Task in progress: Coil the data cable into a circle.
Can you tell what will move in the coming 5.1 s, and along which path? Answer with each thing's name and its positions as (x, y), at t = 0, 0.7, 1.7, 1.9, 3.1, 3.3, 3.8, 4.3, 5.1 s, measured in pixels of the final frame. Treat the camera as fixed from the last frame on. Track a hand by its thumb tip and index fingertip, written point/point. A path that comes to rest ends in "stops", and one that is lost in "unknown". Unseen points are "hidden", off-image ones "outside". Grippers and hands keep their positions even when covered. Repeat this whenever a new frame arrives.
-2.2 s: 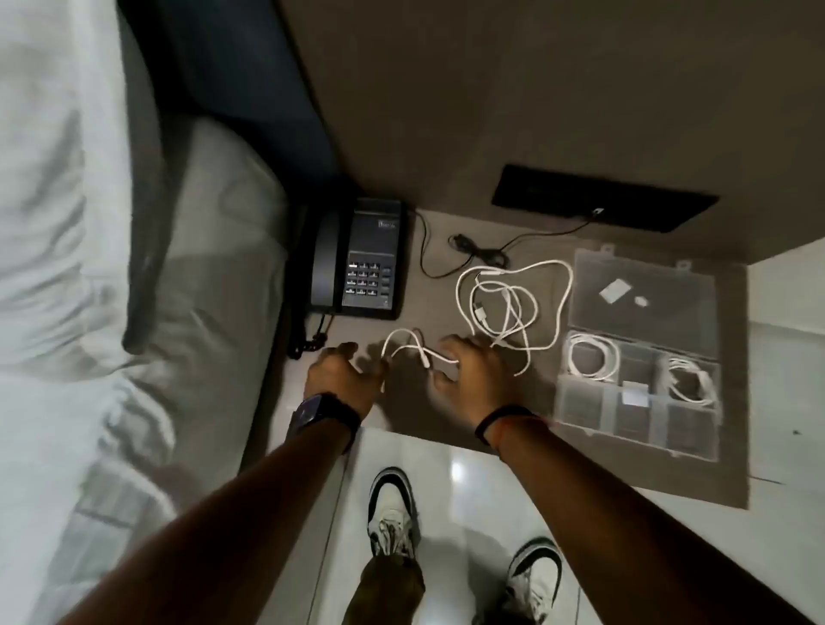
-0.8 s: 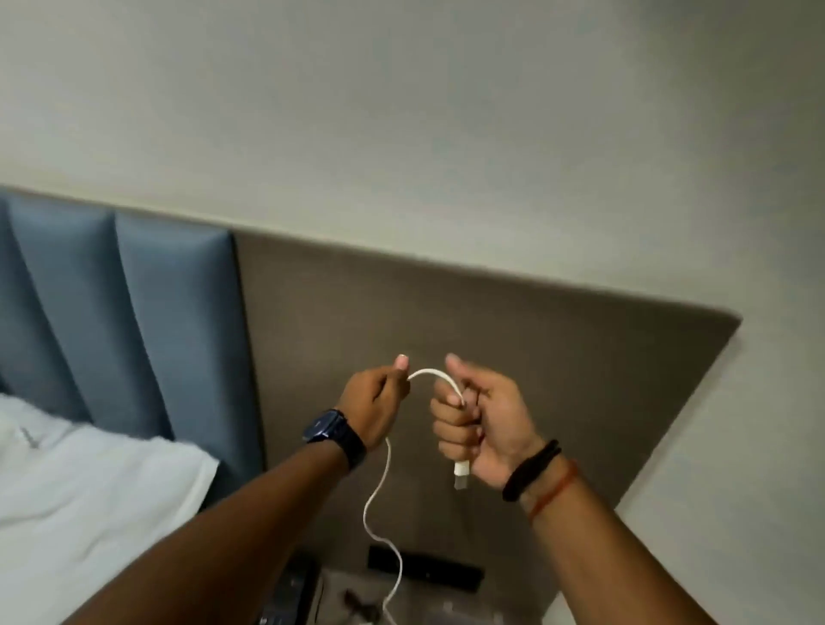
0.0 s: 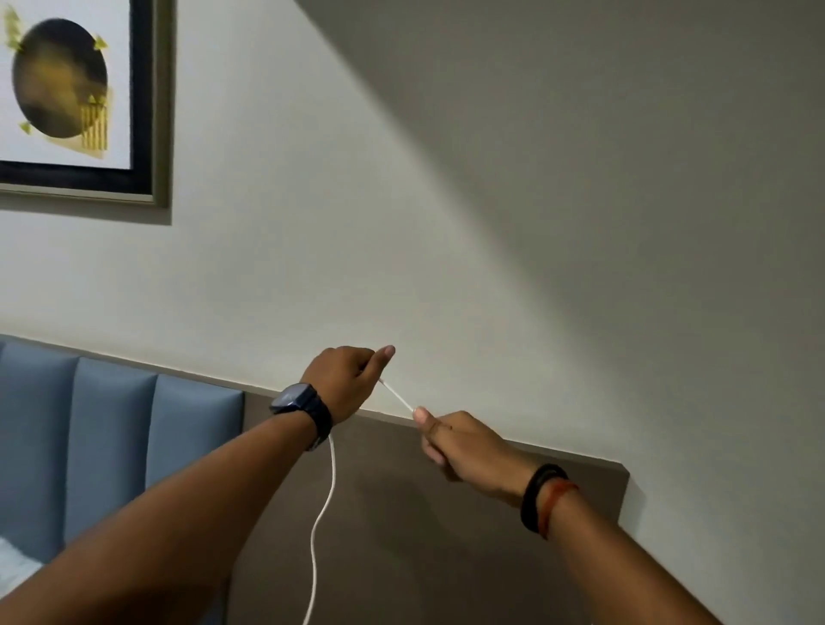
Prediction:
white data cable: (333, 457) (437, 397) (434, 397) (381, 380) (445, 378) (439, 366) (455, 363) (459, 367) (467, 378)
left hand: (392, 346)/(352, 384) (408, 370)/(365, 405) (384, 334)/(336, 369) (366, 308)/(327, 353) (397, 364)/(403, 371) (416, 354)/(425, 360) (442, 356)/(449, 357) (451, 365)/(454, 360) (449, 373)/(425, 345)
right hand: (413, 404)/(441, 463) (479, 339)/(505, 372) (441, 353)/(467, 408) (377, 372)/(408, 430) (438, 349)/(472, 401) (446, 332)/(483, 381) (473, 330)/(507, 374) (479, 334)/(512, 381) (483, 336)/(501, 384)

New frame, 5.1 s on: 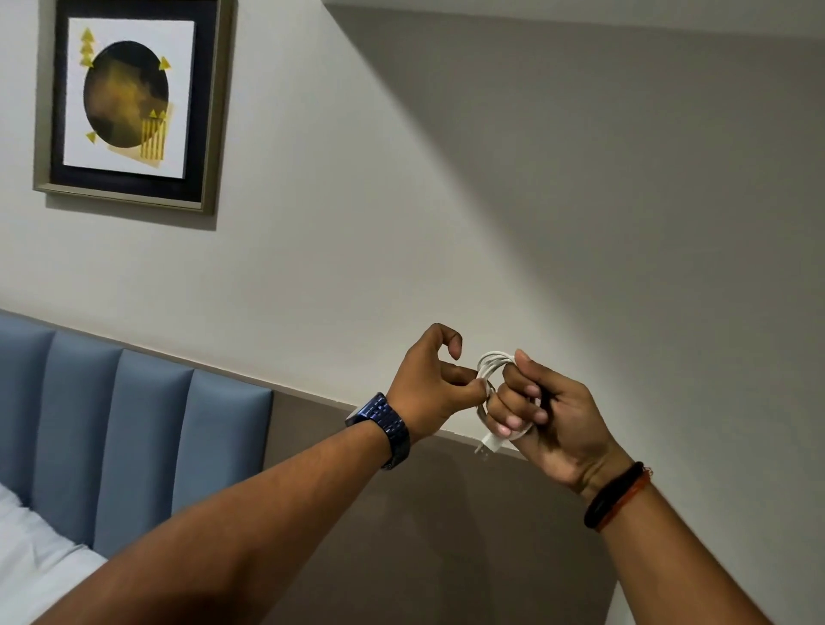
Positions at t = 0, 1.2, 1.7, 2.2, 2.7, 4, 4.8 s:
white data cable: (496, 389) (504, 400) (484, 405) (475, 405) (472, 401) (479, 408) (465, 404)
left hand: (479, 384)/(459, 357) (467, 397)/(464, 394) (433, 382)/(437, 387) (449, 372)/(441, 354) (447, 374)/(452, 361) (463, 382)/(465, 384) (448, 376)/(462, 387)
right hand: (514, 351)/(530, 396) (520, 373)/(511, 402) (509, 380)/(494, 403) (496, 375)/(482, 398) (491, 369)/(477, 395) (481, 444)/(482, 406) (508, 426)/(492, 412)

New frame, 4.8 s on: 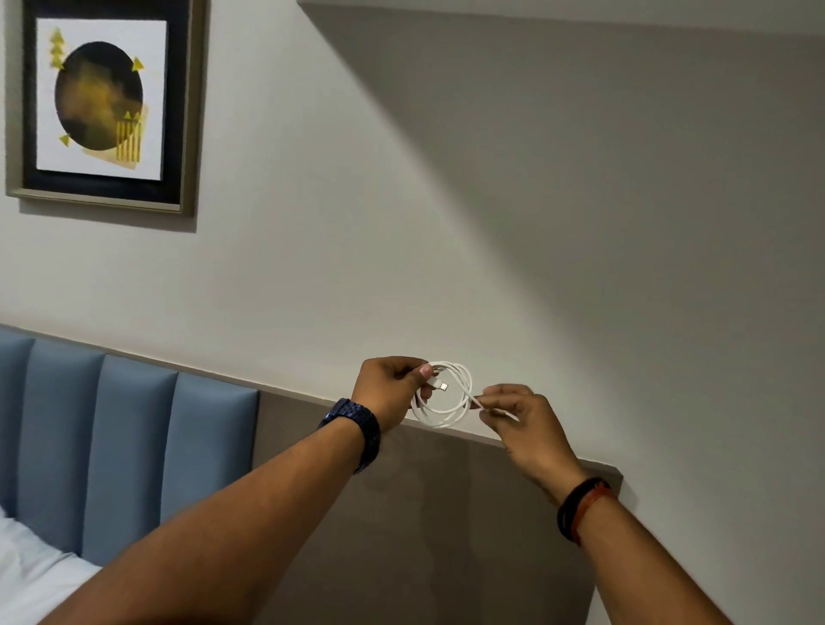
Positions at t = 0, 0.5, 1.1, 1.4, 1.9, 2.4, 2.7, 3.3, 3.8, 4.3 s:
white data cable: (443, 394) (460, 398) (461, 403) (468, 411) (456, 416) (436, 410) (438, 420) (452, 430) (453, 432) (472, 443)
left hand: (427, 368)/(439, 377) (443, 373)/(457, 383) (441, 372)/(445, 388) (445, 384)/(450, 392) (436, 386)/(440, 397) (417, 382)/(424, 386) (421, 393)/(433, 400) (436, 412)/(446, 413) (436, 411)/(447, 411) (454, 421)/(464, 422)
right hand: (486, 414)/(470, 402) (485, 407)/(474, 389) (464, 396)/(456, 401) (473, 403)/(472, 398) (453, 418)/(454, 412) (468, 431)/(453, 422) (464, 435)/(457, 427) (488, 432)/(484, 424) (477, 437)/(470, 445) (482, 441)/(483, 454)

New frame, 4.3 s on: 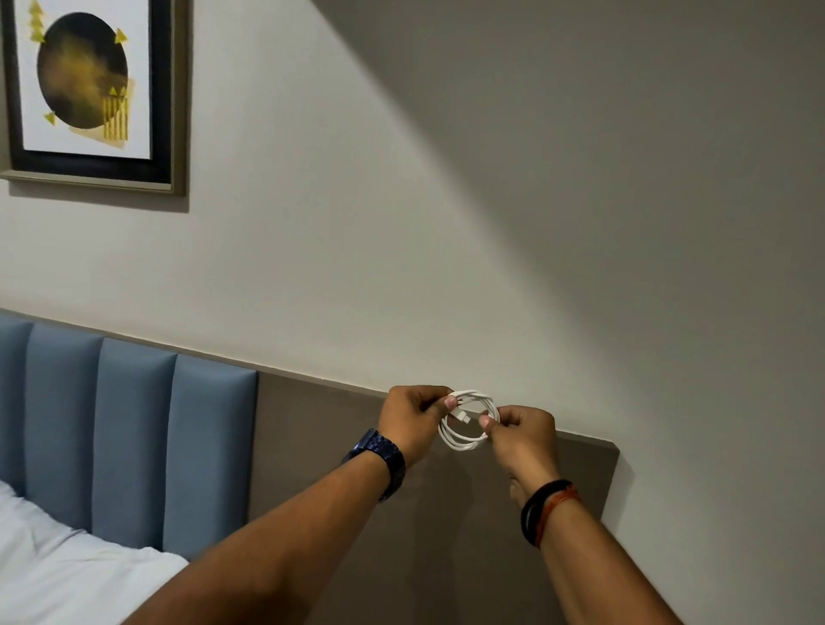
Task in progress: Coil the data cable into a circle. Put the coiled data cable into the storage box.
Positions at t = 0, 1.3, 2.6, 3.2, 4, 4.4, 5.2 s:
white data cable: (468, 419) (489, 449) outside outside outside outside outside
left hand: (450, 398)/(460, 398) (471, 427)/(474, 423) outside outside outside outside outside
right hand: (479, 417)/(479, 429) (499, 451)/(490, 438) outside outside outside outside outside

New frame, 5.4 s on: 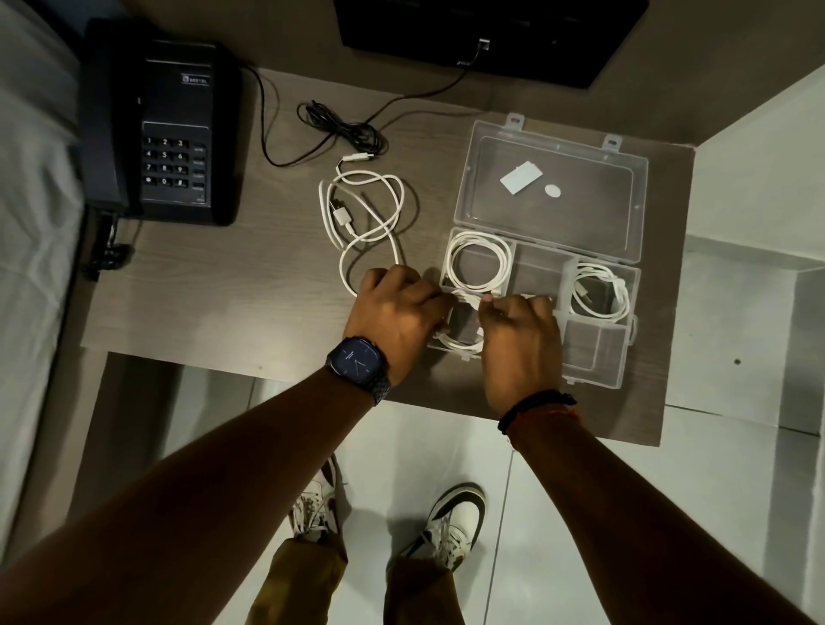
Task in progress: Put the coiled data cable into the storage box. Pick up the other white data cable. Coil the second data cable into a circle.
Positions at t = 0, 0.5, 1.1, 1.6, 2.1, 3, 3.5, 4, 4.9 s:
left hand: (438, 325)/(443, 304) (444, 322)/(441, 304) (457, 334)/(449, 298) (402, 305)/(399, 276) (318, 279)/(313, 271) unknown
right hand: (494, 337)/(494, 307) (486, 316)/(502, 304) (474, 337)/(488, 309) (482, 296)/(494, 291) (393, 270)/(406, 270) unknown

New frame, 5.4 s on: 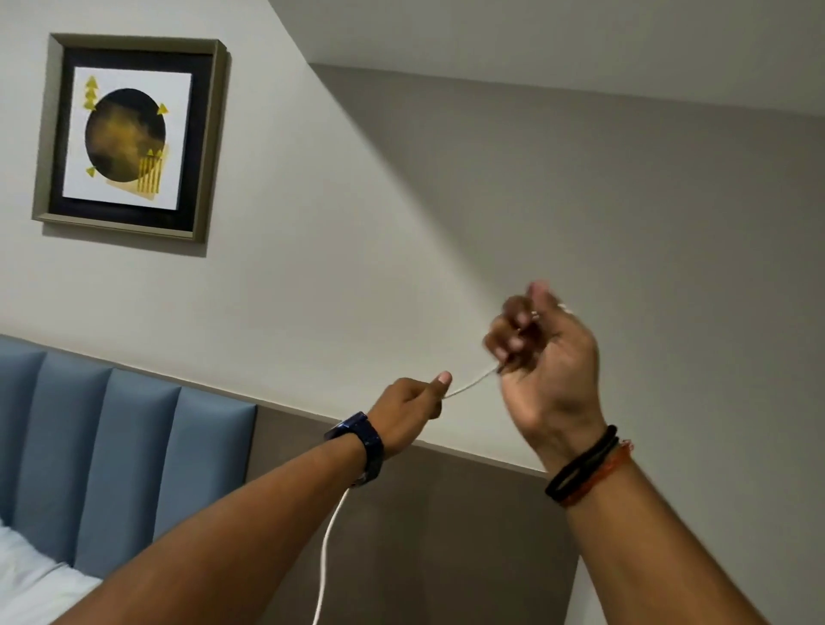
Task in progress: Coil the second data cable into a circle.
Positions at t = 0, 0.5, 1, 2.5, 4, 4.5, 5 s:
white data cable: (472, 383) (431, 394) (524, 366) (535, 366) (530, 361) (528, 368) (526, 368)
left hand: (447, 371)/(428, 424) (402, 336)/(367, 372) (458, 363)/(427, 407) (465, 364)/(445, 388) (496, 372)/(505, 373) stops
right hand: (529, 286)/(531, 298) (447, 389)/(482, 445) (539, 298)/(550, 303) (498, 357)/(516, 403) (549, 331)/(573, 388) (543, 341)/(567, 398) (540, 339)/(565, 395)

